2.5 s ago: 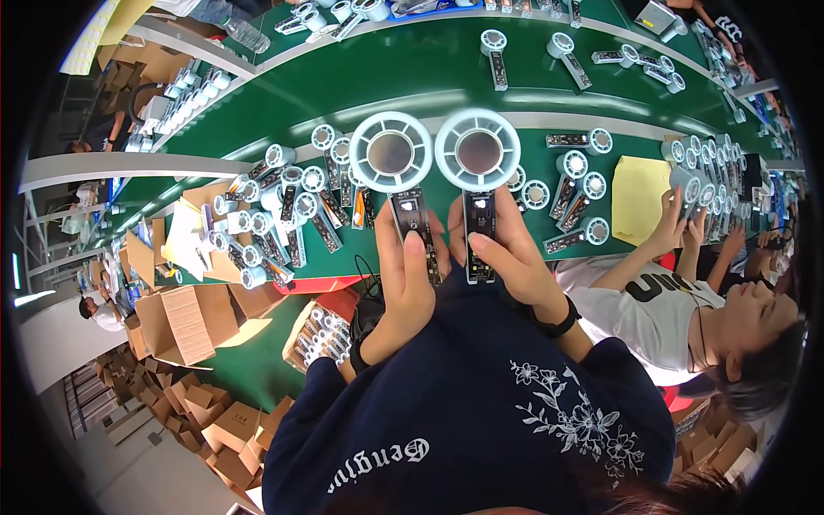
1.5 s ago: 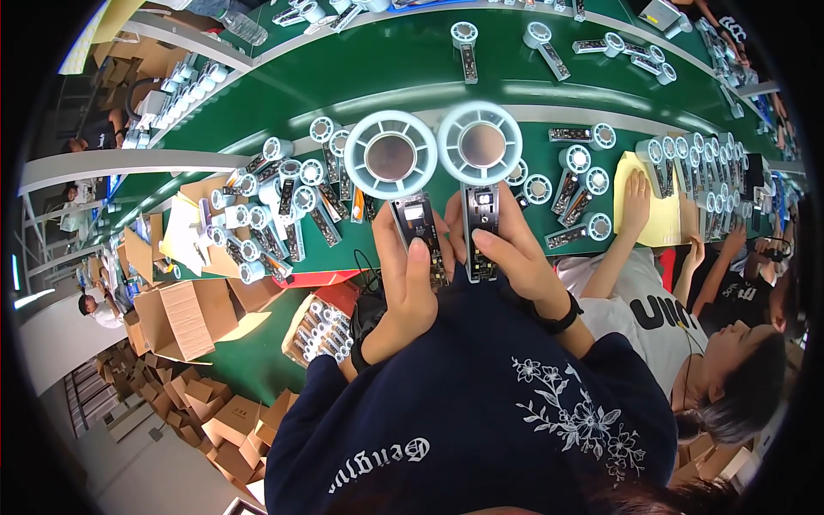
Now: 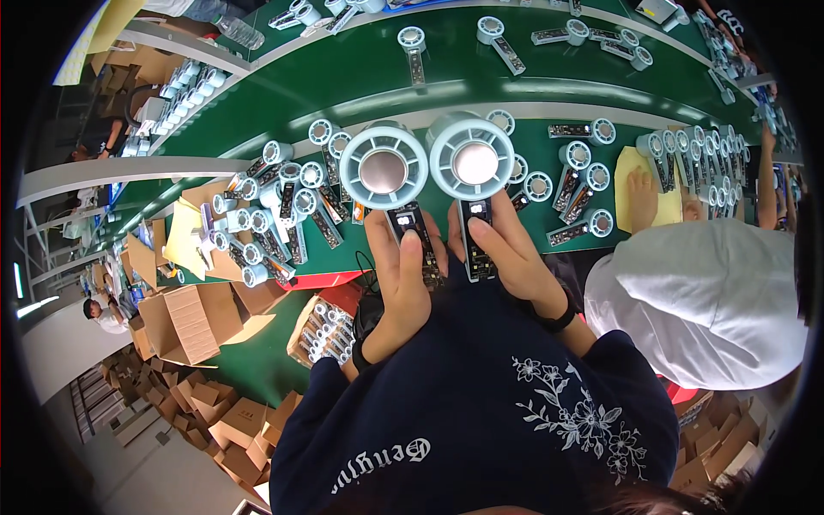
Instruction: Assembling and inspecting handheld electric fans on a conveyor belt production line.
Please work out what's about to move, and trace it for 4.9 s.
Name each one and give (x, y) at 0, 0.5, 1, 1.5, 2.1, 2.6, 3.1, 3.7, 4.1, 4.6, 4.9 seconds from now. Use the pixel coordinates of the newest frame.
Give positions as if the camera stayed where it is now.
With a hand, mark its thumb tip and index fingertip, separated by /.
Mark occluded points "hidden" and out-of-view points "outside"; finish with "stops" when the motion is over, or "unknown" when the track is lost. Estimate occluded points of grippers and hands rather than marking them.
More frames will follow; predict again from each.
light blue handheld fan: (397, 200) (402, 195) (439, 173) (528, 128) (532, 142) stops
light blue handheld fan: (472, 193) (476, 192) (511, 182) (618, 162) (618, 188) stops
light blue handheld fan: (413, 50) (413, 50) (413, 50) (413, 50) (413, 50) (335, 55) outside (450, 85) (477, 204) (333, 322) (253, 335)
light blue handheld fan: (497, 41) (497, 41) (497, 41) (497, 41) (497, 41) (412, 32) outside (543, 82) (534, 172) (477, 215) (442, 210)
left hand: (410, 232)/(405, 202) (414, 226)/(405, 195) (444, 204)/(440, 180) (532, 145)/(514, 149) (455, 95)/(445, 92) (352, 92)/(339, 97) (374, 89)/(385, 95) (389, 169)/(407, 146) (400, 215)/(415, 180) (387, 233)/(399, 203) (376, 228)/(389, 194)
right hand: (475, 220)/(457, 178) (476, 221)/(465, 167) (509, 207)/(497, 161) (603, 183)/(615, 174) (616, 154)/(629, 140) (422, 72)/(438, 64) (447, 64)/(440, 79) (507, 153)/(484, 144) (499, 203)/(479, 187) (484, 217)/(466, 194) (474, 212)/(457, 187)

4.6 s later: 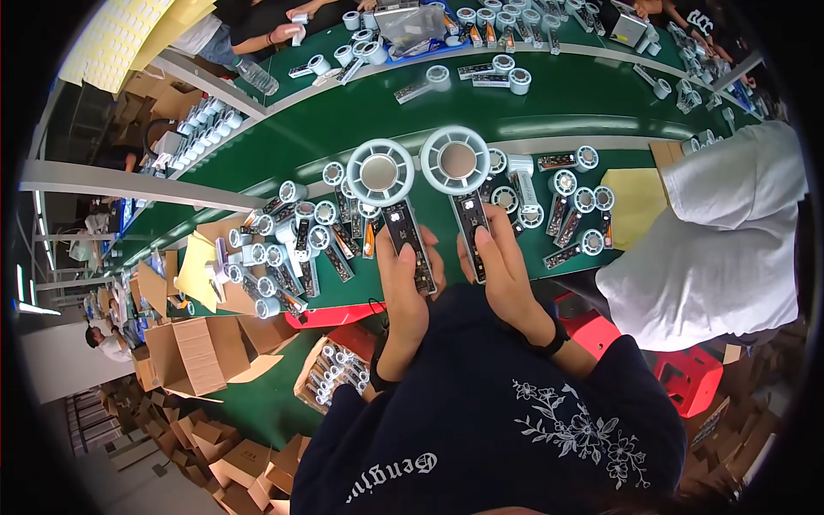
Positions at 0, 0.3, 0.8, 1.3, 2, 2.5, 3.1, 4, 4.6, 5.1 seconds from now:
light blue handheld fan: (393, 203) (376, 198) (368, 167) (359, 161) (384, 158) (402, 162) (425, 171) (483, 166) (531, 136) (522, 142)
light blue handheld fan: (465, 192) (443, 187) (426, 150) (408, 137) (441, 127) (471, 133) (566, 158) (599, 168) (625, 228) (614, 198)
left hand: (404, 244)/(412, 223) (394, 239)/(404, 215) (387, 217)/(399, 199) (382, 214)/(392, 197) (390, 211)/(403, 198) (397, 207)/(412, 188) (412, 204)/(409, 194) (465, 189)/(466, 182) (520, 155)/(518, 140) (503, 154)/(500, 147)
right hand: (481, 230)/(465, 214) (472, 227)/(458, 209) (465, 209)/(452, 191) (454, 198)/(441, 186) (468, 191)/(450, 183) (480, 189)/(469, 179) (546, 204)/(549, 186) (579, 207)/(581, 196) (619, 259)/(628, 257) (620, 231)/(626, 225)

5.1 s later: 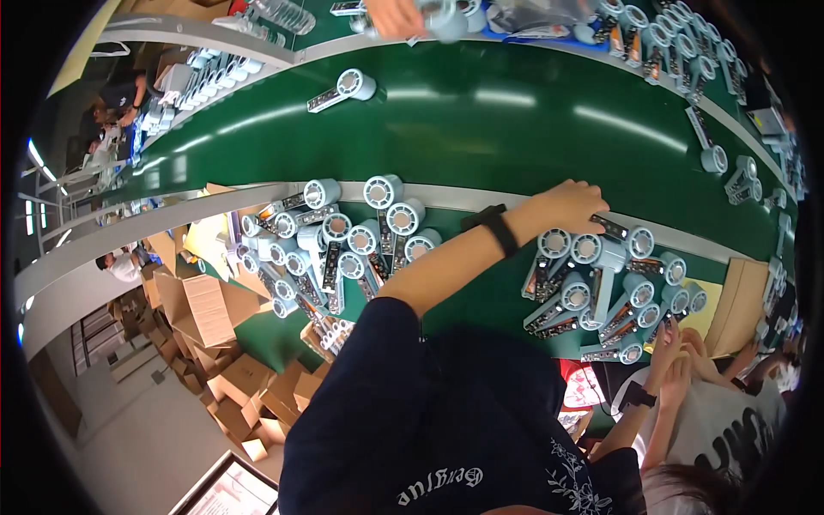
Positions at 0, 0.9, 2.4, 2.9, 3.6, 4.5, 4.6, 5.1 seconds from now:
light blue handheld fan: (345, 89) (367, 111) (493, 459) (398, 451) (403, 455) (515, 472) (515, 470) (512, 481)
light blue handheld fan: (708, 147) (691, 146) (569, 357) (533, 332) (531, 335) (549, 349) (549, 348) (556, 348)
left hand: (598, 232)/(597, 211) (364, 138)/(363, 124) (484, 434)/(499, 402) (424, 428)/(443, 392) (423, 432)/(443, 384) (493, 450)/(510, 402) (493, 450)/(508, 400) (488, 456)/(512, 404)
right hand: (659, 326)/(668, 319) (690, 115)/(673, 116) (555, 463)/(539, 446) (489, 439)/(476, 414) (486, 443)/(494, 403) (544, 452)/(564, 417) (543, 451)/(562, 416) (551, 453)/(568, 415)

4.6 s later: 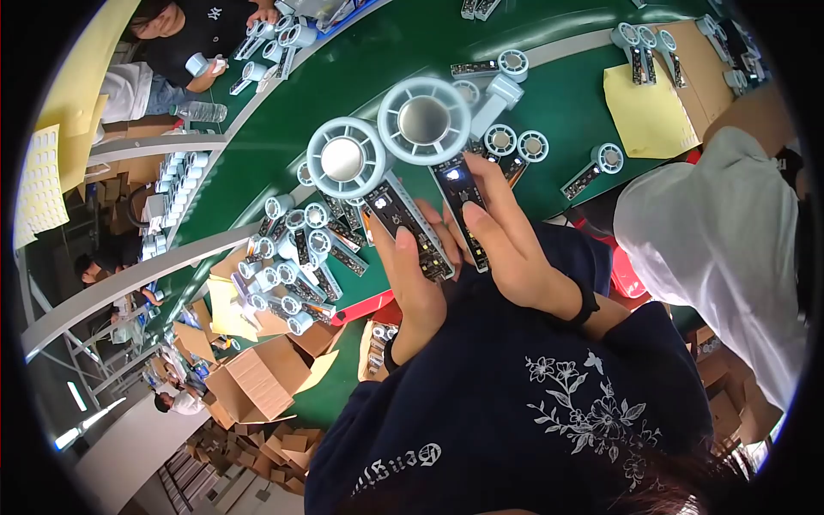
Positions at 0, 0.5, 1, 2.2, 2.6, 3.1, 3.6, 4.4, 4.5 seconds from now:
light blue handheld fan: (368, 188) (375, 195) (373, 197) (376, 226) (391, 215) (421, 181) (457, 135) (529, 129) (537, 130)
light blue handheld fan: (442, 157) (433, 158) (437, 157) (445, 189) (463, 169) (502, 141) (528, 99) (568, 120) (572, 119)
left hand: (397, 231)/(394, 189) (391, 236)/(395, 187) (395, 230)/(399, 184) (401, 251)/(406, 202) (414, 242)/(402, 193) (438, 200)/(429, 158) (466, 155)/(477, 145) (523, 136)/(527, 148) (534, 135)/(537, 147)
right hand: (469, 210)/(448, 160) (468, 196)/(448, 152) (471, 195)/(451, 149) (467, 219)/(458, 166) (475, 208)/(467, 158) (500, 179)/(493, 138) (526, 140)/(514, 119) (553, 149)/(550, 153) (559, 146)/(556, 150)

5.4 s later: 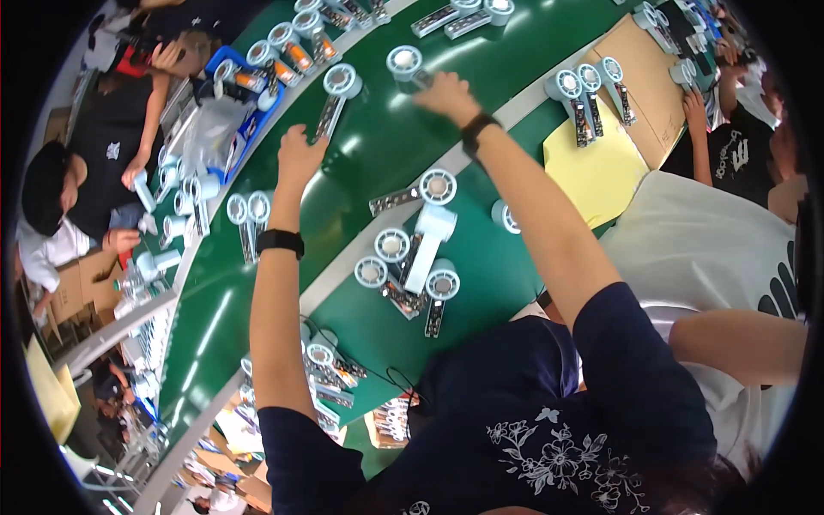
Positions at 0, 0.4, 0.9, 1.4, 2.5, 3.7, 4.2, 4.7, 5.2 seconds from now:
light blue handheld fan: (336, 95) (321, 116) (323, 179) (363, 345) (351, 438) (361, 465) (364, 471) (366, 464) (369, 466)
light blue handheld fan: (413, 71) (401, 93) (405, 102) (419, 305) (387, 424) (402, 440) (410, 448) (410, 442) (412, 440)
left hand: (328, 133)/(306, 125) (329, 133)/(315, 127) (336, 197)/(339, 194) (378, 371)/(384, 338) (377, 461)/(359, 424) (394, 484)/(372, 448) (400, 489)/(367, 445) (400, 483)/(369, 442) (384, 484)/(370, 439)
right hand: (420, 92)/(441, 76) (410, 118)/(418, 99) (405, 126)/(408, 110) (461, 317)/(431, 308) (419, 442)/(395, 401) (436, 458)/(405, 416) (442, 466)/(410, 419) (437, 459)/(409, 417) (435, 446)/(410, 416)

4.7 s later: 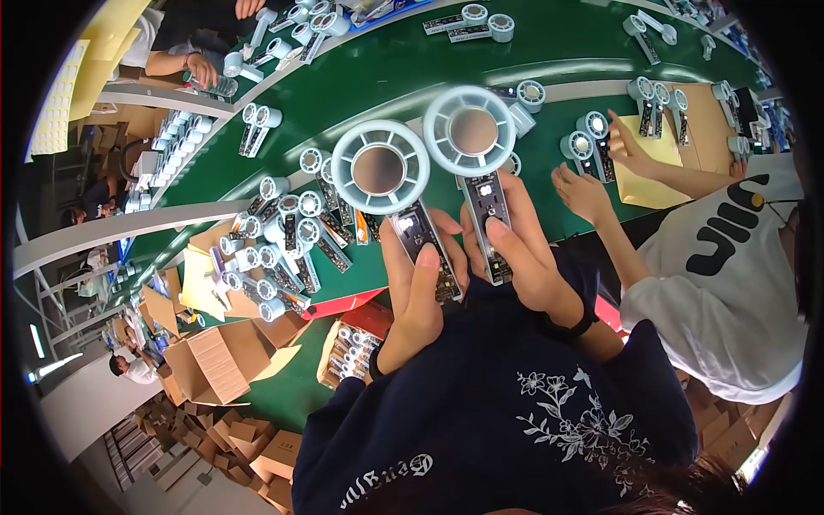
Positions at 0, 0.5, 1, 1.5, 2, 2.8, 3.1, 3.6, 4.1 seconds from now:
light blue handheld fan: (400, 205) (398, 215) (394, 218) (390, 214) (385, 200) (539, 197) (520, 173) (540, 169) (540, 169)
light blue handheld fan: (480, 173) (477, 180) (473, 188) (466, 191) (538, 152) (571, 189) (549, 167) (549, 149) (549, 149)
left hand: (427, 246)/(414, 191) (407, 239)/(413, 193) (408, 240)/(411, 198) (405, 235)/(409, 198) (396, 220)/(405, 193) (536, 201)/(535, 215) (528, 183)/(530, 193) (493, 199)/(494, 157) (496, 156)/(495, 114)
right hand: (494, 219)/(476, 171) (494, 208)/(478, 173) (484, 214)/(474, 177) (480, 214)/(469, 177) (542, 178)/(531, 151) (577, 199)/(563, 204) (555, 179)/(544, 180) (570, 188)/(563, 192) (564, 196)/(550, 215)

